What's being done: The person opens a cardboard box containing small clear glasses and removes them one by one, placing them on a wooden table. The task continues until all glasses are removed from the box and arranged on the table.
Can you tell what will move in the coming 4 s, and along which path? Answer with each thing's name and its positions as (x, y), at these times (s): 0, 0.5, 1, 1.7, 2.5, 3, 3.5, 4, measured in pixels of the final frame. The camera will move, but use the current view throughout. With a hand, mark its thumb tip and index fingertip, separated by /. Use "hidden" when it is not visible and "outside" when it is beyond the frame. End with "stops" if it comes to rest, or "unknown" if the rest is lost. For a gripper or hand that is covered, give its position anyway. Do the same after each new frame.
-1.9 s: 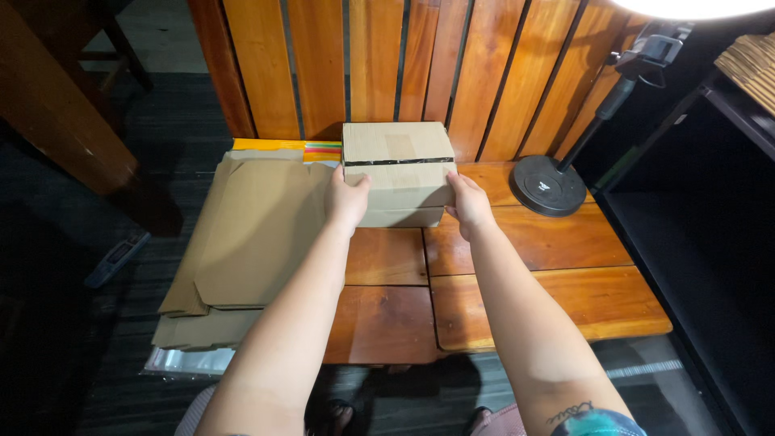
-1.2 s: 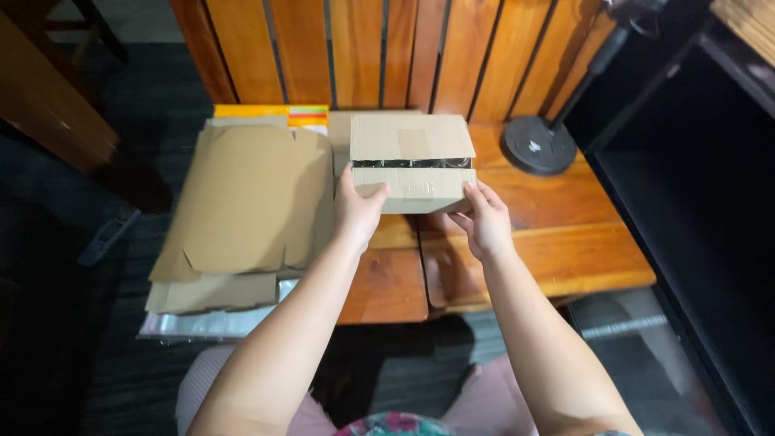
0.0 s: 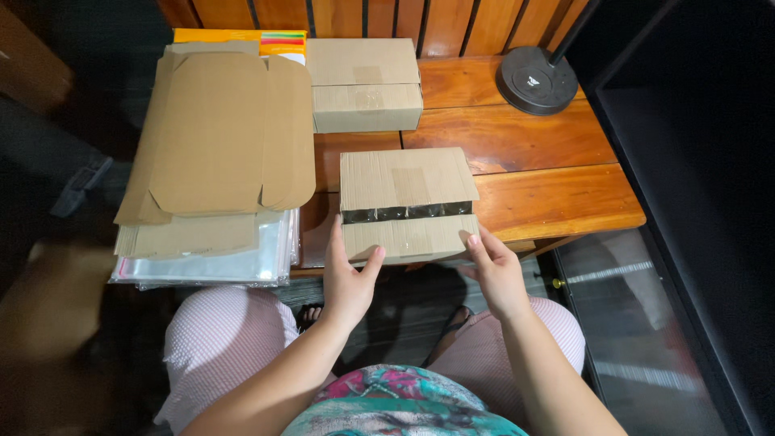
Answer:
left hand: (383, 248)/(336, 215) (381, 225)/(343, 186) (422, 129)/(405, 135) (443, 135)/(409, 148) (377, 239)/(353, 202) (367, 266)/(340, 232) (353, 250)/(339, 227) (350, 246)/(345, 230)
right hand: (471, 234)/(473, 220) (469, 237)/(475, 221) (469, 235)/(477, 219) (469, 237)/(475, 221) (469, 242)/(481, 221) (473, 234)/(476, 217) (486, 228)/(479, 216) (498, 232)/(483, 221)

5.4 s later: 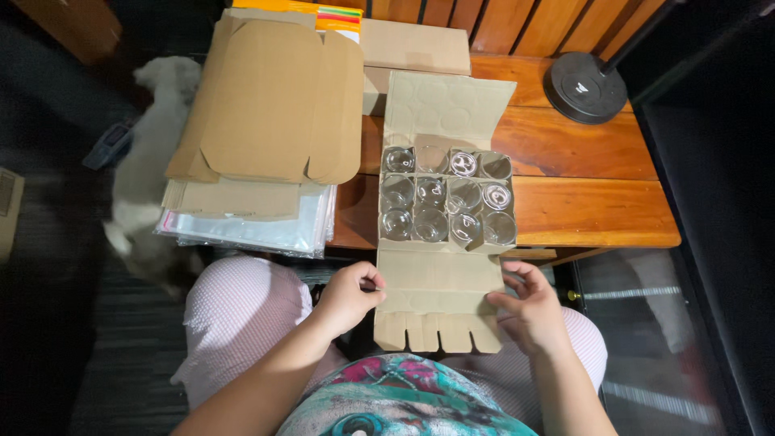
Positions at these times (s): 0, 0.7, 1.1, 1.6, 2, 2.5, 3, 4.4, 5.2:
small clear glass: (499, 229) (499, 229) (499, 229) (499, 229) (496, 227) (497, 225) (498, 226) (567, 198) (638, 159)
left hand: (384, 296)/(382, 286) (388, 293)/(383, 272) (383, 281)/(378, 264) (476, 248)/(482, 232) (483, 237)/(485, 213) (487, 242)/(486, 213) (486, 241)/(484, 212) (550, 219)/(562, 178) (630, 176)/(626, 154)
right hand: (486, 300)/(508, 266) (478, 285)/(484, 268) (501, 273)/(504, 265) (514, 243)/(518, 217) (504, 243)/(516, 212) (500, 245)/(514, 210) (493, 246)/(507, 215) (561, 216)/(585, 185) (616, 173)/(657, 153)

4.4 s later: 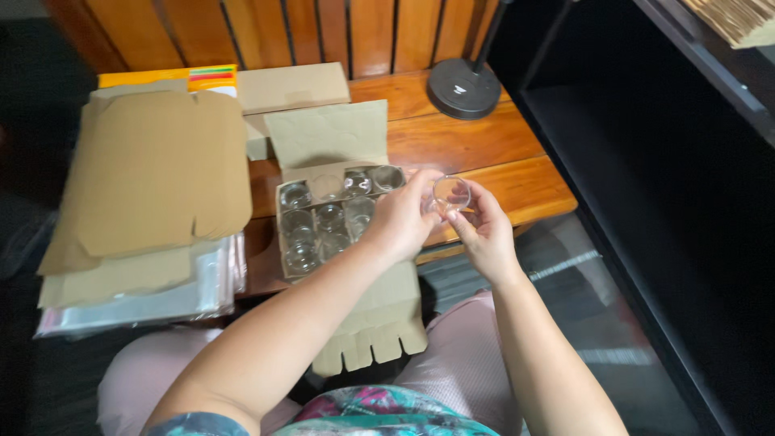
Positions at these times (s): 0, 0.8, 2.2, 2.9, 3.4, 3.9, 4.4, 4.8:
small clear glass: (448, 196) (514, 144) (513, 112) stops
left hand: (440, 218)/(440, 179) (513, 160)/(506, 142) (513, 156)/(509, 142) (362, 241)/(361, 212) (364, 257)/(359, 229) stops
right hand: (447, 214)/(461, 181) (502, 161)/(530, 135) (512, 150)/(541, 134) (426, 221)/(423, 206) (373, 261)/(372, 223) stops

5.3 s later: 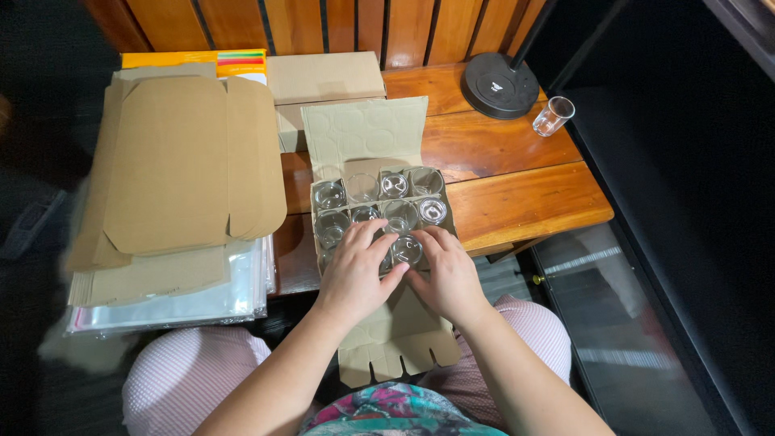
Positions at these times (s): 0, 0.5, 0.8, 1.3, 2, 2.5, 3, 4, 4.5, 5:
small clear glass: (406, 251) (406, 250) (407, 251) (414, 246) (432, 238) (433, 238) (424, 234) (503, 180) (522, 151) (525, 128)
left hand: (402, 265)/(394, 237) (403, 266)/(395, 239) (398, 255)/(397, 238) (393, 245)/(409, 228) (421, 232)/(416, 222) (423, 230)/(424, 237) (430, 239)/(403, 216) (517, 202)/(502, 161) (529, 164)/(521, 141) (537, 133)/(528, 117)
right hand: (412, 274)/(413, 234) (412, 274)/(413, 235) (403, 271)/(414, 236) (404, 270)/(423, 232) (425, 259)/(450, 223) (428, 260)/(458, 224) (423, 263)/(456, 227) (497, 200)/(524, 180) (519, 163)/(543, 147) (527, 136)/(543, 126)

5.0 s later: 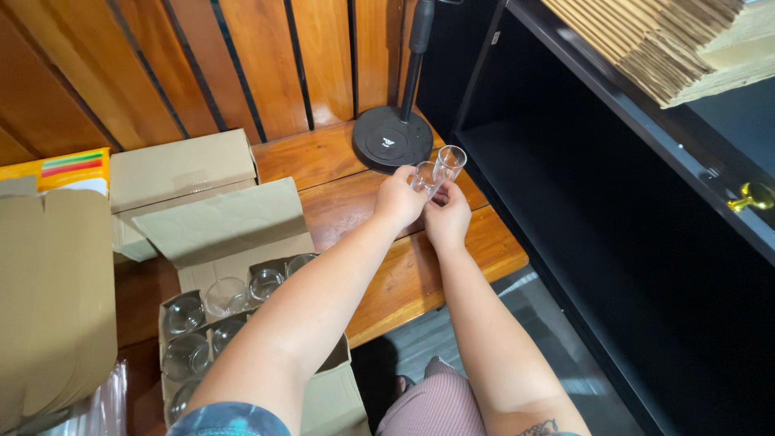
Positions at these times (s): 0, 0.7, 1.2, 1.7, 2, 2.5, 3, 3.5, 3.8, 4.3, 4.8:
small clear glass: hidden hidden hidden hidden hidden (230, 391) (230, 391) (230, 386) (233, 383) (232, 381) (237, 375)
left hand: (430, 189)/(420, 171) (429, 179)/(413, 176) (428, 183)/(411, 176) (416, 177)/(394, 161) (312, 242)/(303, 216) (211, 373)/(202, 356) (203, 413)/(202, 382) (211, 413)/(211, 365) (220, 408)/(218, 364) (218, 411)/(214, 368) (227, 398)/(216, 363)
right hand: (420, 193)/(435, 180) (423, 182)/(434, 174) (423, 184)/(433, 172) (435, 190)/(437, 188) (452, 210)/(449, 202) (375, 280)/(376, 277) (267, 383)/(254, 366) (249, 405)/(243, 362) (248, 404)/(245, 359) (246, 406)/(241, 359) (238, 402)/(254, 350)

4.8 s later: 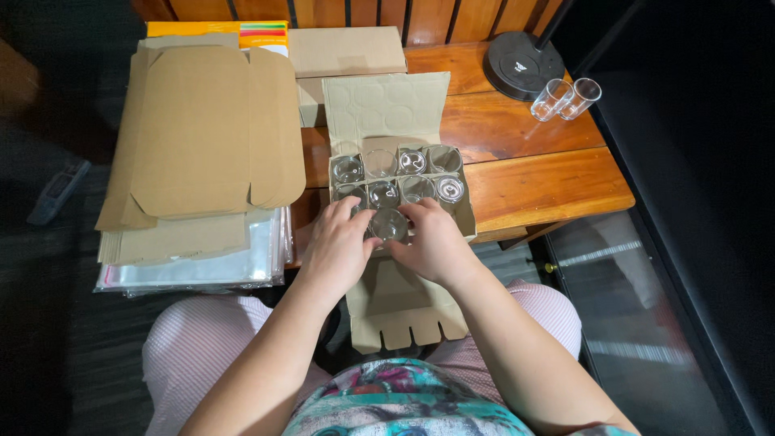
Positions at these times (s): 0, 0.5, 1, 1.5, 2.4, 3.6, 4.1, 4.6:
small clear glass: (387, 226) (385, 225) (390, 220) (403, 207) (504, 153) (522, 99) stops
left hand: (378, 242)/(371, 215) (375, 244)/(370, 214) (375, 239)/(373, 205) (393, 228)/(387, 190) (500, 172)/(497, 137) (528, 117)/(514, 92) (532, 110)/(517, 89) (530, 106)/(518, 87)
right hand: (391, 245)/(402, 211) (381, 247)/(400, 217) (380, 237)/(400, 202) (400, 233)/(416, 185) (492, 172)/(528, 131) (519, 112)/(543, 90) (525, 109)/(541, 97) (527, 109)/(541, 100)

